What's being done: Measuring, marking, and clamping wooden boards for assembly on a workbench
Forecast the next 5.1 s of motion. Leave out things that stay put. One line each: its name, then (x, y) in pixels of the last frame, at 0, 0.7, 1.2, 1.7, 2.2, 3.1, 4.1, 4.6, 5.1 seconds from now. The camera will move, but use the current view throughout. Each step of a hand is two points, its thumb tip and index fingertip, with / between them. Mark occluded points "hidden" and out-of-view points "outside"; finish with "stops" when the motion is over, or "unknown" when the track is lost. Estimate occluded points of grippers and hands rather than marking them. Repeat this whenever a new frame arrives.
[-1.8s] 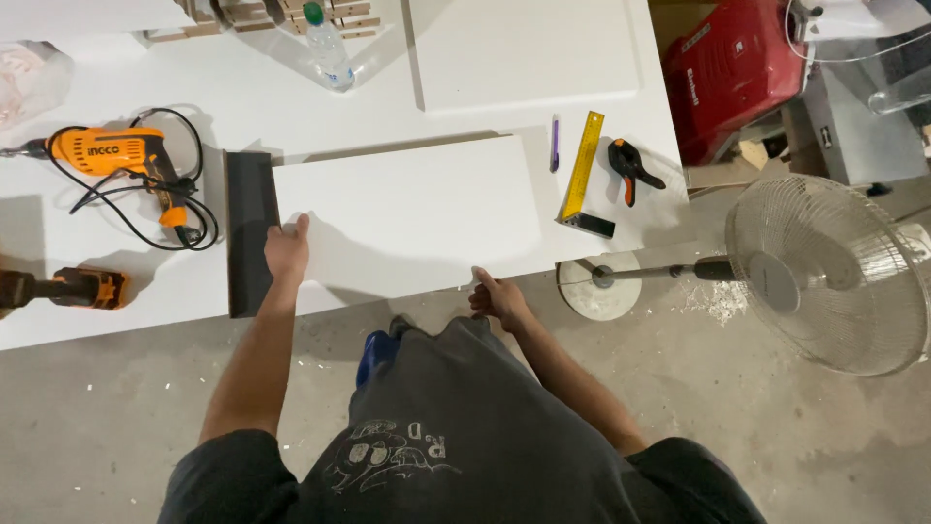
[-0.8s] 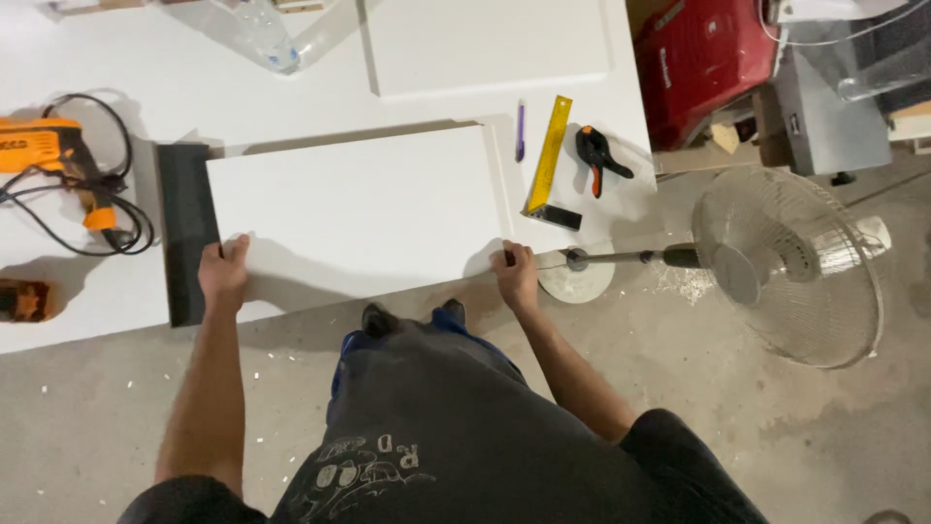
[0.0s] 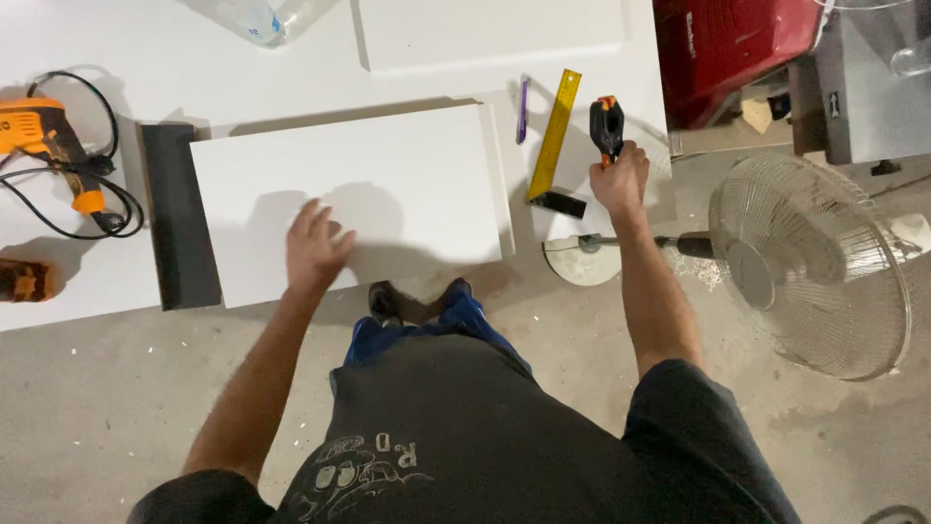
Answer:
black and orange spring clamp: (607, 128) (462, 291) (457, 287) (456, 292) (453, 282) (445, 287) (448, 297) stops
left hand: (355, 233)/(330, 210) (406, 277)/(417, 229) (406, 276)/(418, 233) (418, 281)/(426, 247) (414, 219)/(392, 175) (402, 163)/(361, 128) (364, 284)/(369, 288) (375, 272)/(380, 279) (355, 275)/(362, 284)
right hand: (603, 167)/(620, 152) (455, 318)/(467, 318) (452, 319)/(460, 313) (448, 315)/(458, 312) (448, 318)/(453, 309) (435, 307)/(444, 306) (463, 260)/(455, 256) (458, 263)/(460, 261) (489, 259)/(493, 266)

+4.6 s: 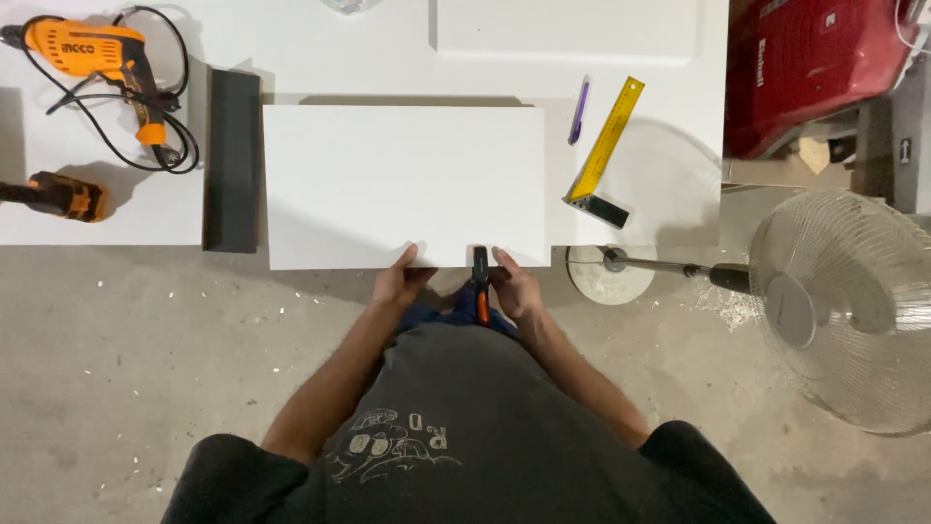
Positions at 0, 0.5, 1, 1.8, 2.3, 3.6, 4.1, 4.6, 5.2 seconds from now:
narrow dark gray board: (231, 162) (231, 162) (231, 162) (240, 161) (209, 135) (528, 179) (520, 178) (518, 175) (593, 114)
purple mechanical pencil: (579, 111) (579, 111) (579, 111) (579, 111) (583, 108) (472, 366) (477, 330) (478, 304) (515, 304)
left hand: (411, 247)/(412, 255) (391, 245)/(395, 257) (293, 252)/(281, 257) (218, 171)/(218, 175) (178, 153)/(184, 169) (548, 163)/(550, 175) (540, 175)/(539, 176) (539, 198)/(535, 180) (602, 93)/(615, 98)
right hand: (497, 250)/(496, 250) (526, 251)/(527, 261) (552, 244)/(561, 243) (530, 236)/(550, 229) (582, 143)/(590, 142) (468, 383)/(462, 385) (473, 348)/(474, 348) (475, 311)/(485, 309) (517, 312)/(515, 311)

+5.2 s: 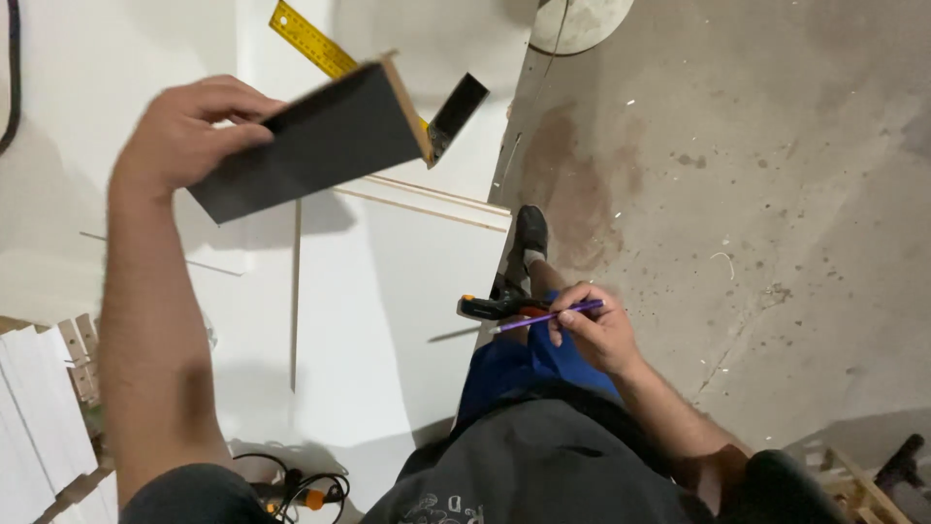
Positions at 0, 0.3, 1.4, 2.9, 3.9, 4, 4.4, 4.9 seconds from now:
narrow dark gray board: (310, 143) (314, 161) (397, 239) (391, 246) stops
purple mechanical pencil: (548, 316) (545, 307) (540, 370) (491, 367) (490, 365) (493, 360) (492, 357) (495, 349)
left hand: (275, 138)/(283, 114) (289, 128)/(301, 122) (424, 228)/(421, 217) (420, 230)/(408, 221) (423, 235)/(400, 213) (423, 230)/(402, 210) (422, 231)/(414, 232) (421, 230)/(402, 228)
right hand: (561, 315)/(559, 312) (559, 305)/(558, 302) (548, 363)/(554, 357) (492, 350)/(492, 343) (494, 345)/(492, 342) (497, 342)/(494, 340) (497, 339)/(494, 338) (498, 335)/(497, 330)

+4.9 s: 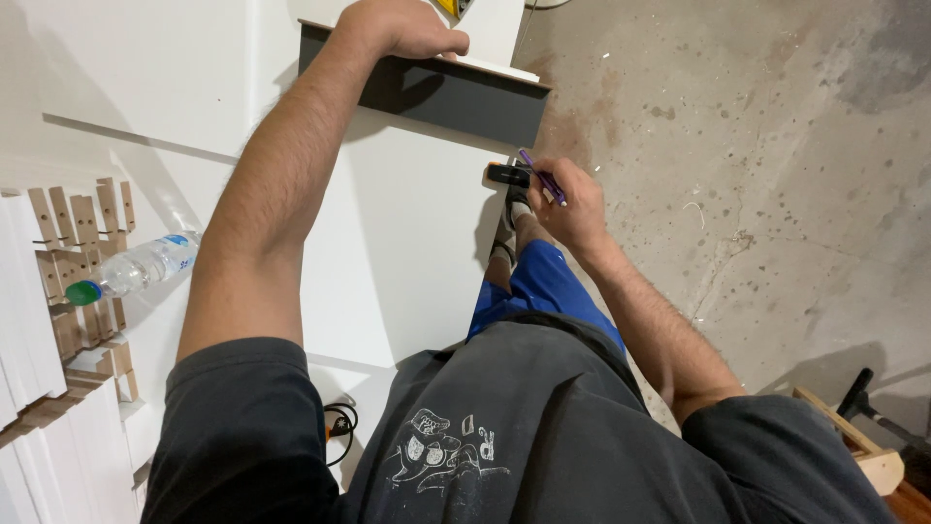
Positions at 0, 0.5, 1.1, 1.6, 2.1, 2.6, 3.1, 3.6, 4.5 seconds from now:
black and orange spring clamp: (511, 176) (511, 176) (511, 176) (511, 176) (511, 176) (511, 176) (511, 176) (511, 176) (533, 160)
narrow dark gray board: (425, 87) (424, 86) (420, 87) (423, 89) (428, 90) (425, 89) (415, 81) (224, 174) (257, 278)
purple mechanical pencil: (543, 176) (537, 177) (472, 163) (396, 148) (412, 187) (427, 224) (441, 259) (488, 254) (565, 152)
left hand: (463, 48)/(436, 65) (461, 47)/(436, 68) (464, 46)/(428, 57) (463, 51)/(428, 62) (462, 51)/(423, 64) (462, 51)/(424, 66) (443, 62)/(440, 54) (187, 154)/(203, 161) (230, 267)/(240, 270)
right hand: (537, 180)/(537, 172) (530, 176)/(529, 172) (469, 165)/(468, 162) (399, 155)/(395, 149) (345, 144)/(345, 145) (327, 134)/(336, 146) (428, 263)/(425, 257) (470, 259)/(475, 279) (552, 176)/(557, 160)

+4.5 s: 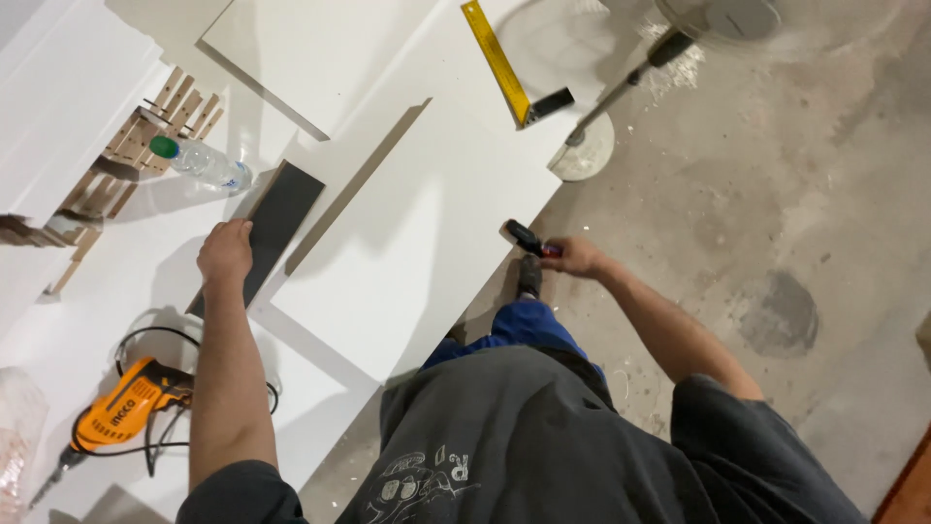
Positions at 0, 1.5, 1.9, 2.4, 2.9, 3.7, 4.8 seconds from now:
black and orange spring clamp: (531, 242) (569, 31) stops
purple mechanical pencil: (553, 250) (604, 29) (597, 211) (596, 184) (572, 133) (566, 143) (565, 170)
yellow try square with black handle: (500, 74) (559, 65) (513, 197) (505, 175) (492, 172) stops
left hand: (246, 219)/(246, 229) (601, 124)/(602, 116) (570, 231)/(565, 215) (563, 218)/(512, 197) (554, 215)/(506, 191) (559, 205)/(503, 195) (561, 203)/(504, 201)
right hand: (538, 263)/(544, 255) (583, 49)/(593, 36) (591, 221)/(571, 203) (581, 199)/(569, 176) (554, 137)/(545, 154) (546, 156)/(537, 161) (542, 188)/(542, 190)

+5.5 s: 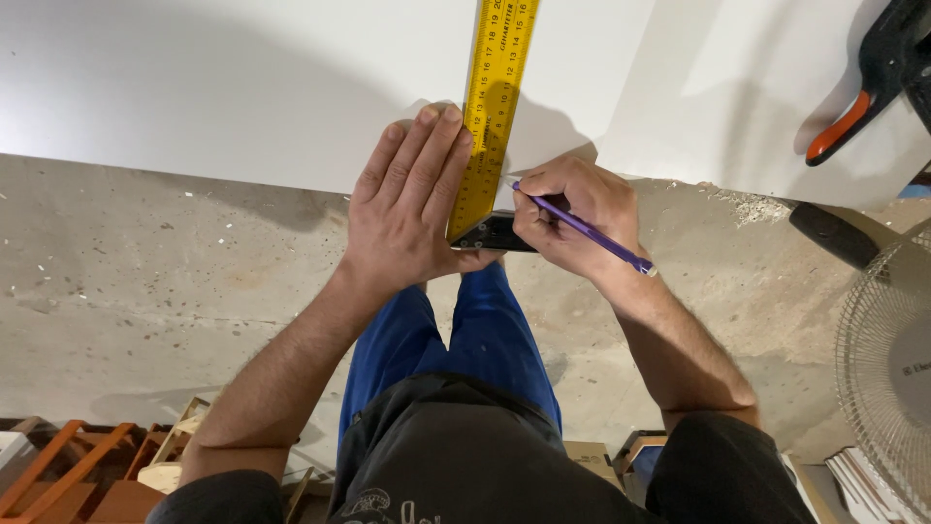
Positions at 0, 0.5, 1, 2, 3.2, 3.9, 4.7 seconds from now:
purple mechanical pencil: (580, 227) (580, 227) (579, 229) (572, 270) (720, 233) (568, 284) (610, 204)
yellow try square with black handle: (495, 95) (494, 94) (495, 94) (493, 97) (756, 34) (504, 77) (491, 115)
left hand: (513, 252)/(468, 137) (513, 253)/(466, 138) (514, 255)/(484, 147) (513, 252)/(487, 142) (498, 258)/(461, 151) (527, 257)/(498, 153) (518, 254)/(477, 139)
right hand: (525, 187)/(530, 190) (524, 186)/(529, 191) (521, 187)/(528, 189) (515, 245)/(526, 222) (681, 203)/(719, 201) (544, 247)/(540, 258) (539, 178)/(544, 172)

